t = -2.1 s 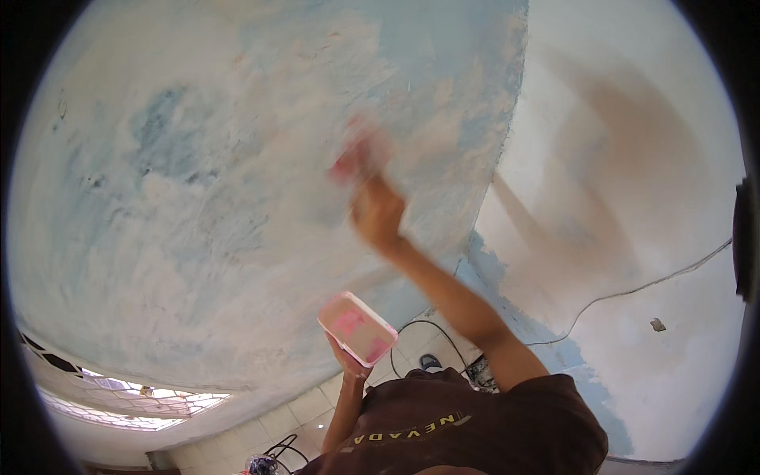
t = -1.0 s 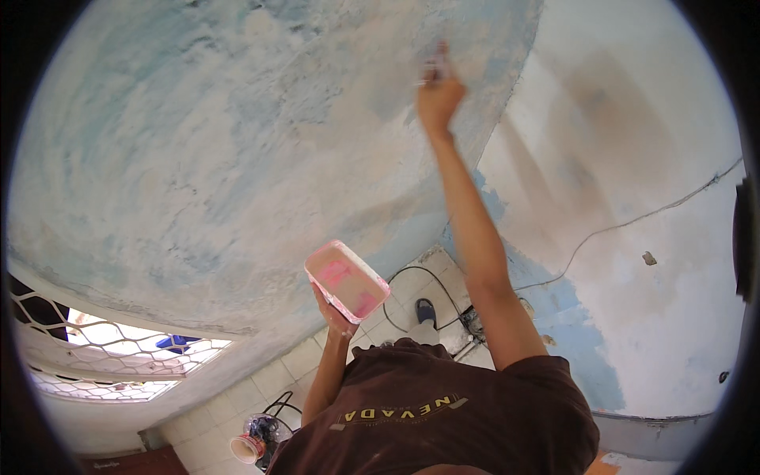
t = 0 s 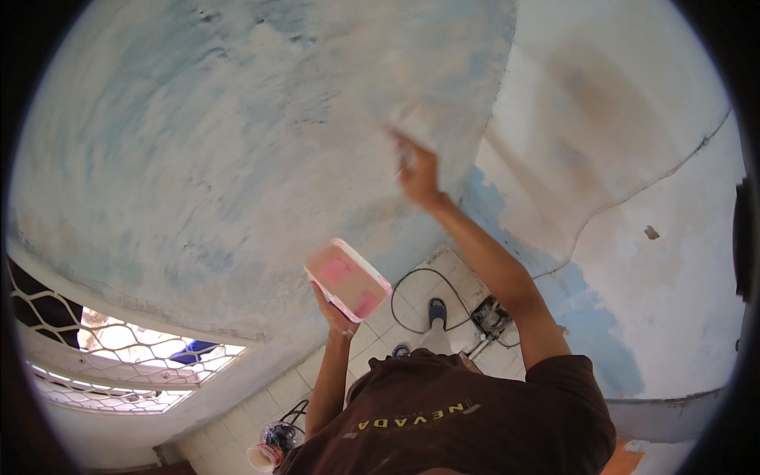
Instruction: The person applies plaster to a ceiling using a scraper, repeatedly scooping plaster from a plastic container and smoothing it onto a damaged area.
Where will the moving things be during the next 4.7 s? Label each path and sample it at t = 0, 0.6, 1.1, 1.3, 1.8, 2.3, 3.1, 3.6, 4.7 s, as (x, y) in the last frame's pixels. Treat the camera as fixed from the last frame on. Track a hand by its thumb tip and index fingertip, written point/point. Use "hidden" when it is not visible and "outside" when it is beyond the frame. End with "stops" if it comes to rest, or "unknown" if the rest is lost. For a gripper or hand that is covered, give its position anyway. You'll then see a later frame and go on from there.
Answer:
pink plastic container: (348, 280) (334, 300) (356, 298) (363, 298) (378, 300) (396, 283) (417, 226) (407, 239) (422, 201)
red plaster scraper: (401, 148) (338, 234) (374, 290) (370, 302) (390, 301) (439, 248) outside outside (477, 15)
left hand: (313, 282)/(335, 262) (303, 308)/(320, 284) (326, 304)/(346, 272) (331, 305)/(354, 278) (340, 294)/(370, 276) (367, 286)/(384, 267) (387, 222)/(410, 208) (378, 236)/(402, 222) (386, 198)/(413, 184)
right hand: (401, 155)/(390, 130) (346, 244)/(337, 227) (383, 289)/(386, 282) (384, 300)/(381, 282) (387, 292)/(389, 284) (448, 252)/(443, 242) outside outside (497, 12)/(489, 11)

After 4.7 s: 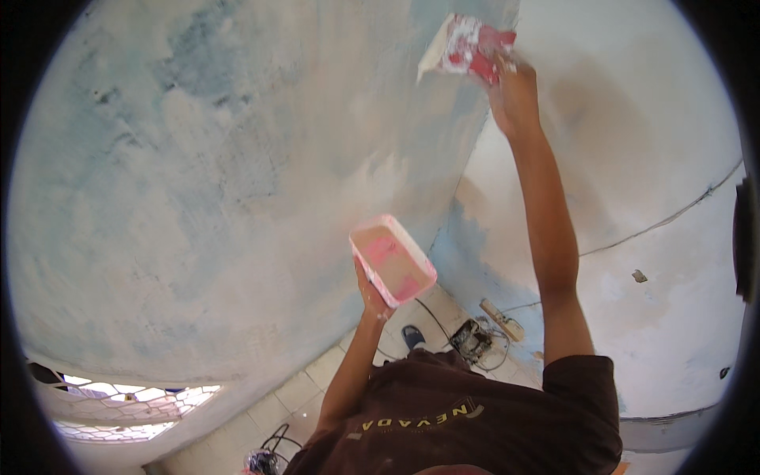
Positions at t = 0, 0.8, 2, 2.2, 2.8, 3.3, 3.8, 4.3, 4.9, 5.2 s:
pink plastic container: (392, 260) (387, 276) (339, 296) (332, 307) (321, 318) (341, 294) (347, 297) (331, 302) (341, 289) (350, 301)
red plaster scraper: (465, 49) (439, 223) (454, 28) (320, 103) (356, 87) (373, 171) (432, 137) (393, 87) (392, 112) (374, 233)
left hand: (353, 258)/(383, 241) (352, 267)/(381, 255) (306, 292)/(331, 278) (303, 302)/(329, 288) (294, 315)/(319, 301) (309, 289)/(338, 273) (313, 295)/(340, 278) (297, 304)/(320, 284) (305, 290)/(331, 271) (310, 294)/(342, 279)
right hand: (491, 47)/(481, 44) (454, 230)/(450, 225) (440, 35)/(452, 23) (332, 126)/(320, 92) (354, 115)/(352, 78) (401, 175)/(394, 166) (439, 148)/(444, 131) (402, 100)/(407, 84) (407, 123)/(408, 108) (391, 237)/(390, 220)

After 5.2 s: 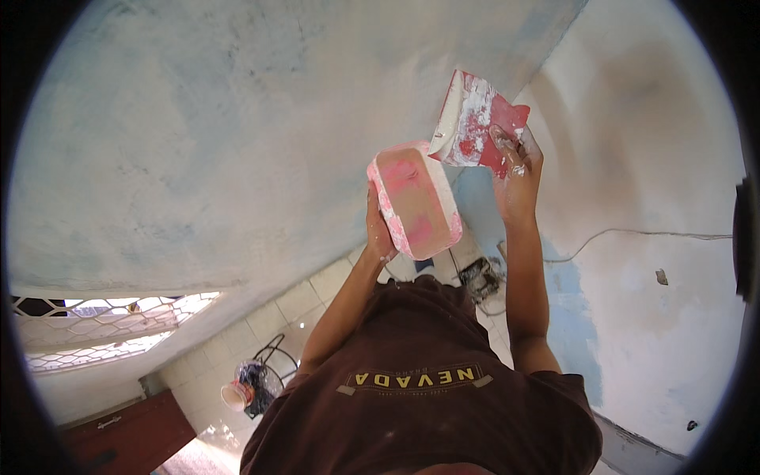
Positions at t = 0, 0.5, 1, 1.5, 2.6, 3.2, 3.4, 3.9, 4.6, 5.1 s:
pink plastic container: (414, 201) (422, 233) (419, 236) (410, 208) (408, 233) (394, 216) (415, 206) (425, 197) (456, 187) (462, 188)
red plaster scraper: (480, 123) (477, 163) (494, 156) (556, 5) (439, 22) outside outside hidden hidden outside
left hand: (368, 184)/(407, 173) (382, 206)/(416, 202) (381, 211)/(414, 207) (369, 195)/(399, 182) (372, 216)/(405, 205) (358, 209)/(387, 192) (381, 195)/(411, 183) (392, 188)/(415, 174) (425, 180)/(448, 166) (433, 181)/(452, 166)
right hand: (501, 134)/(500, 115) (489, 168)/(490, 167) (504, 163)/(506, 158) (530, 2)/outside (467, 45)/(466, 13) unknown

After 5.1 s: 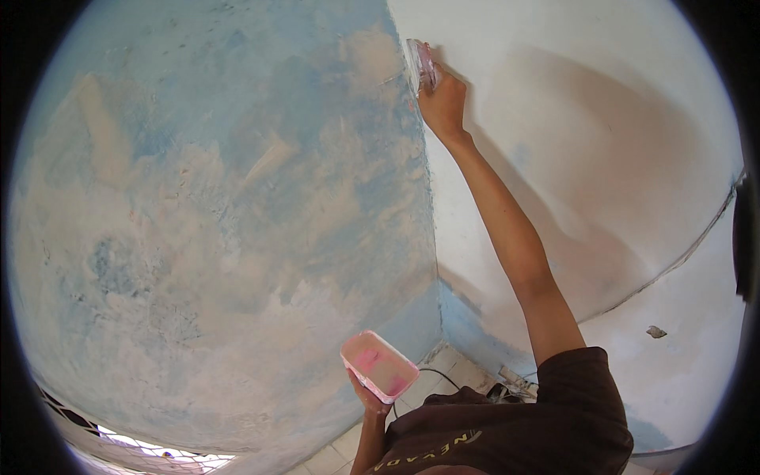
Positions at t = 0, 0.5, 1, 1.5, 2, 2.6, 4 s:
pink plastic container: (380, 366) (387, 359) (390, 364) (396, 364) (399, 365) (395, 365) (406, 371)
red plaster scraper: (423, 64) (398, 65) (342, 69) (330, 78) (358, 53) (334, 102) (362, 49)
left hand: (348, 368)/(369, 349) (355, 360)/(378, 342) (358, 363)/(381, 346) (365, 363)/(390, 345) (366, 364)/(389, 346) (363, 362)/(387, 347) (372, 370)/(395, 353)
right hand: (421, 79)/(420, 64) (393, 80)/(391, 64) (358, 85)/(351, 65) (347, 91)/(342, 69) (362, 72)/(357, 42) (348, 124)/(340, 90) (354, 82)/(351, 53)

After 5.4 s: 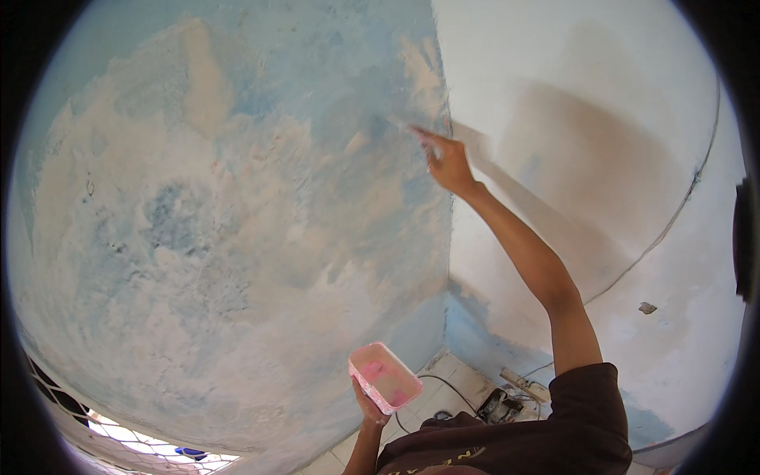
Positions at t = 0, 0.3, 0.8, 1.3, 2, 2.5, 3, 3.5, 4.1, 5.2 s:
pink plastic container: (385, 378) (383, 378) (376, 380) (379, 373) (374, 370) (372, 367) (374, 365) (377, 362) (377, 360) (353, 383)
red plaster scraper: (412, 131) (413, 55) (401, 72) (442, 78) (453, 97) (417, 131) (452, 84) (447, 54) (343, 86) (449, 67)
left hand: (353, 377)/(374, 361) (350, 377)/(371, 361) (345, 380)/(366, 363) (345, 375)/(368, 358) (344, 369)/(366, 354) (340, 367)/(362, 352) unknown
right hand: (426, 139)/(418, 118) (406, 38)/(415, 41) (416, 93)/(402, 67) (432, 87)/(437, 78) (462, 107)/(465, 91) (410, 137)/(410, 120) (447, 94)/(449, 92) (451, 62)/(453, 60) (343, 90)/(331, 66) (452, 71)/(455, 67)

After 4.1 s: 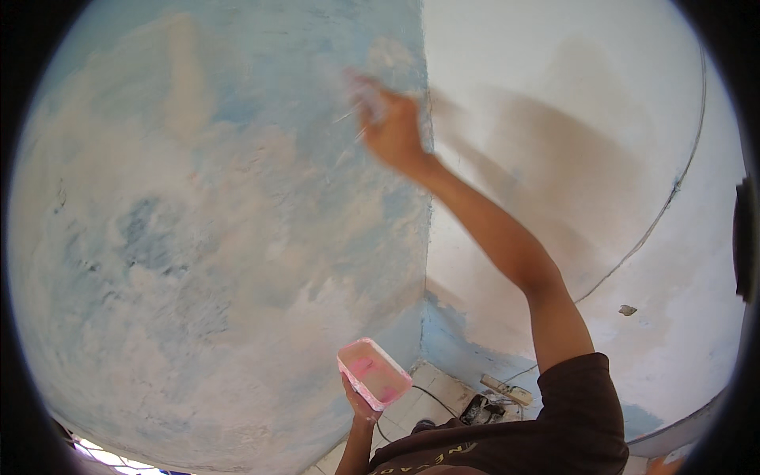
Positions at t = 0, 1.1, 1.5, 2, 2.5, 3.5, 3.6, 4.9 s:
pink plastic container: (374, 374) (351, 399) (356, 396) (353, 396) (350, 397) (362, 395) (362, 395) hidden
red plaster scraper: (365, 93) (452, 83) (396, 80) (450, 40) (274, 169) (370, 56) (355, 58) (309, 74)
left hand: (341, 375)/(363, 359) (319, 398)/(340, 382) (324, 398)/(345, 381) unknown
right hand: (364, 97)/(355, 70) (456, 87)/(457, 84) (394, 91)/(394, 74) (450, 47)/(450, 40) (290, 182)/(265, 156) (368, 77)/(362, 42) (349, 90)/(342, 54) (320, 105)/(311, 67)

